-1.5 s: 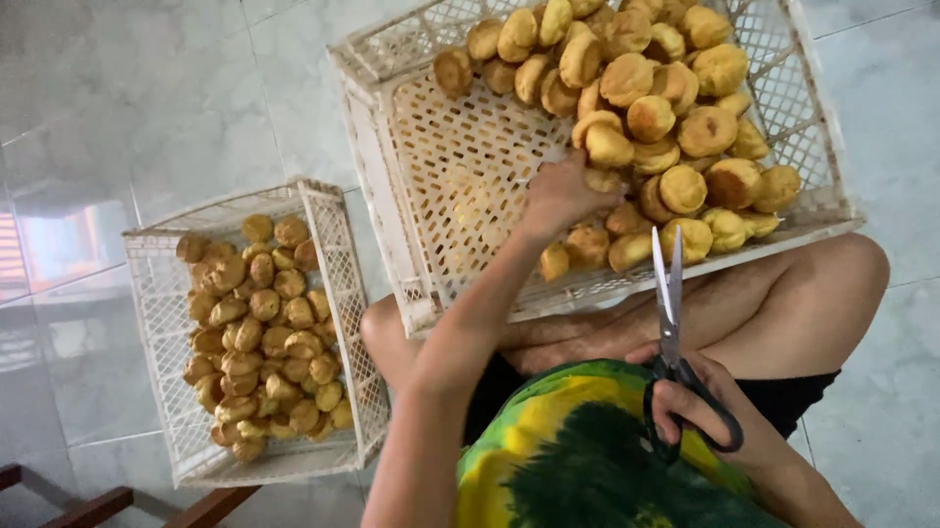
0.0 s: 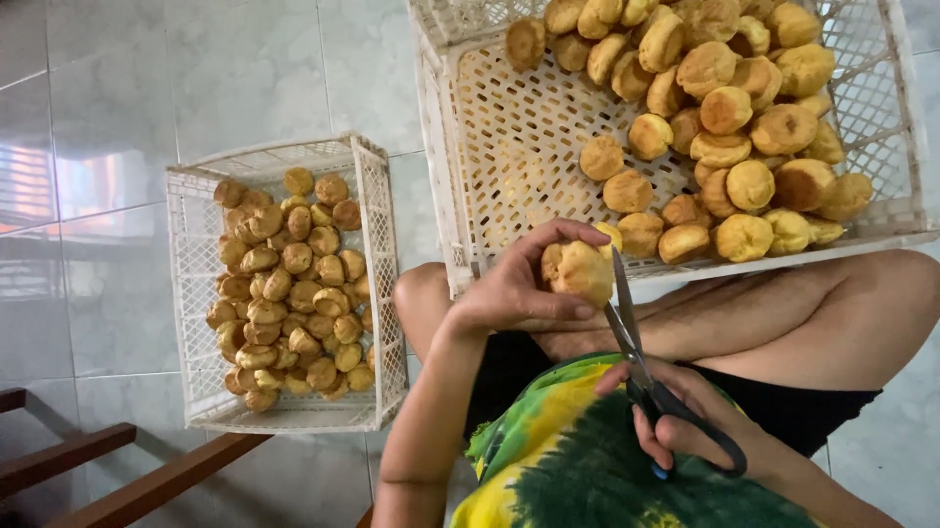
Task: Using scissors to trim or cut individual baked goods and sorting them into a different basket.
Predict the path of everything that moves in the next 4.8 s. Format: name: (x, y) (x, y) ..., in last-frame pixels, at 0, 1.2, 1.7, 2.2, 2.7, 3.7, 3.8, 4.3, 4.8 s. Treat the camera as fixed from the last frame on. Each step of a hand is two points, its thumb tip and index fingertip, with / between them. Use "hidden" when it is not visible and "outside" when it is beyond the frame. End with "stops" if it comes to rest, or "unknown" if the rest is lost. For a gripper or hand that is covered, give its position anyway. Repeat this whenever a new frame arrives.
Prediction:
black-handled scissors: (640, 373) (686, 346) (624, 356) (621, 363) (623, 359) (625, 356) (656, 350) (694, 349) (641, 350)
round golden puff pastry: (601, 157) (601, 163) (545, 216) (545, 226) (569, 242) (473, 256) hidden hidden hidden
yellow puff pastry with browned spot: (649, 135) (649, 135) (649, 135) (649, 135) (649, 135) (649, 135) (649, 135) (647, 129) (565, 193)
left hand: (582, 318)/(599, 244) (601, 169)/(616, 137) (533, 194)/(545, 173) (527, 201)/(545, 188) (550, 214)/(571, 207) (494, 296)/(481, 237) (410, 264)/(355, 225) (654, 156)/(634, 118) (535, 185)/(564, 157)
right hand: (661, 422)/(599, 387) (675, 376)/(642, 355) (626, 393)/(587, 363) (621, 402)/(584, 374) (623, 392)/(587, 365) (631, 400)/(595, 380) (653, 381)/(614, 358) (679, 380)/(651, 348) (642, 390)/(600, 345)

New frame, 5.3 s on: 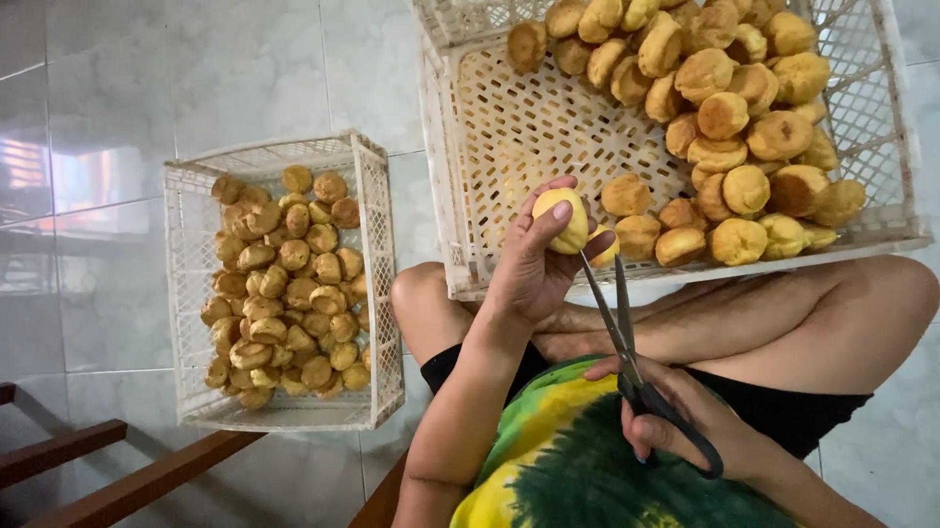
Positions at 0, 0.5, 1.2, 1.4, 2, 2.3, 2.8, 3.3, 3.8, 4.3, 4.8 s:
black-handled scissors: (630, 374) (629, 356) (634, 376) (633, 372) (667, 343) (679, 350) (632, 362) (623, 376) (634, 379) (629, 383) (627, 373)
yellow puff pastry with browned spot: (560, 220) (592, 258) (564, 243) (573, 274) hidden hidden hidden hidden hidden hidden hidden
orange-topped puff pastry: (626, 195) (626, 195) (626, 195) (626, 195) (626, 195) (628, 200) (563, 237) (547, 230) (551, 241) (553, 249) (571, 268)
left hand: (562, 209)/(567, 178) (604, 257)/(601, 223) (579, 288)/(584, 221) (579, 315)/(602, 250) (499, 210)/(513, 192) (614, 205)/(654, 179) (538, 200)/(560, 194) (541, 219)/(543, 196) (541, 227)/(546, 207) (551, 242)/(549, 214) (582, 275)/(575, 238)
right hand: (630, 422)/(588, 375) (626, 388)/(590, 352) (655, 420)/(600, 398) (646, 410)/(599, 391) (669, 369)/(631, 350) (670, 381)/(641, 352) (630, 407)/(595, 363) (624, 421)/(588, 380) (637, 423)/(597, 386) (633, 428)/(592, 394) (619, 412)/(597, 383)

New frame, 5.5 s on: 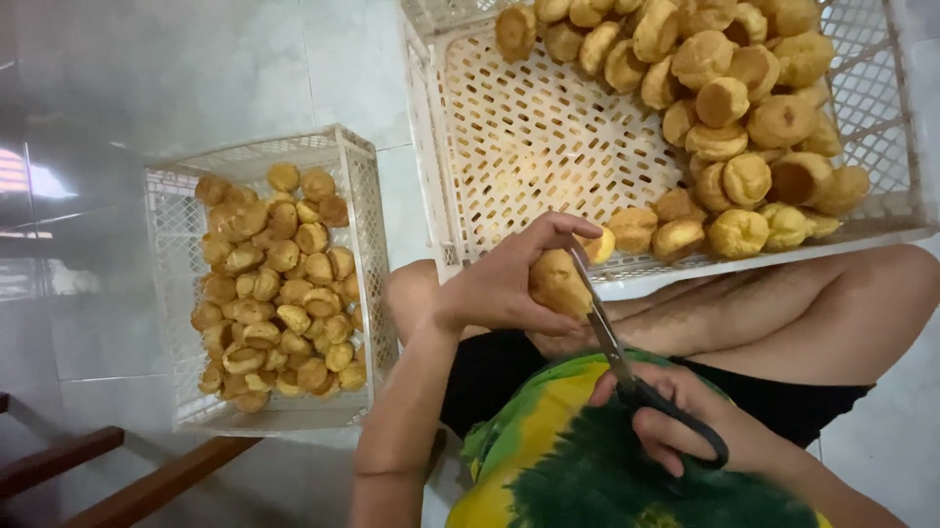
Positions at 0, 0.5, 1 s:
black-handled scissors: (621, 374) (685, 337) (670, 349)
small yellow puff pastry: (596, 243) (596, 243) (594, 220)
left hand: (571, 331)/(597, 237) (418, 251)/(349, 250) (597, 250)/(605, 199)
right hand: (639, 415)/(600, 403) (688, 366)/(648, 351) (663, 388)/(637, 356)

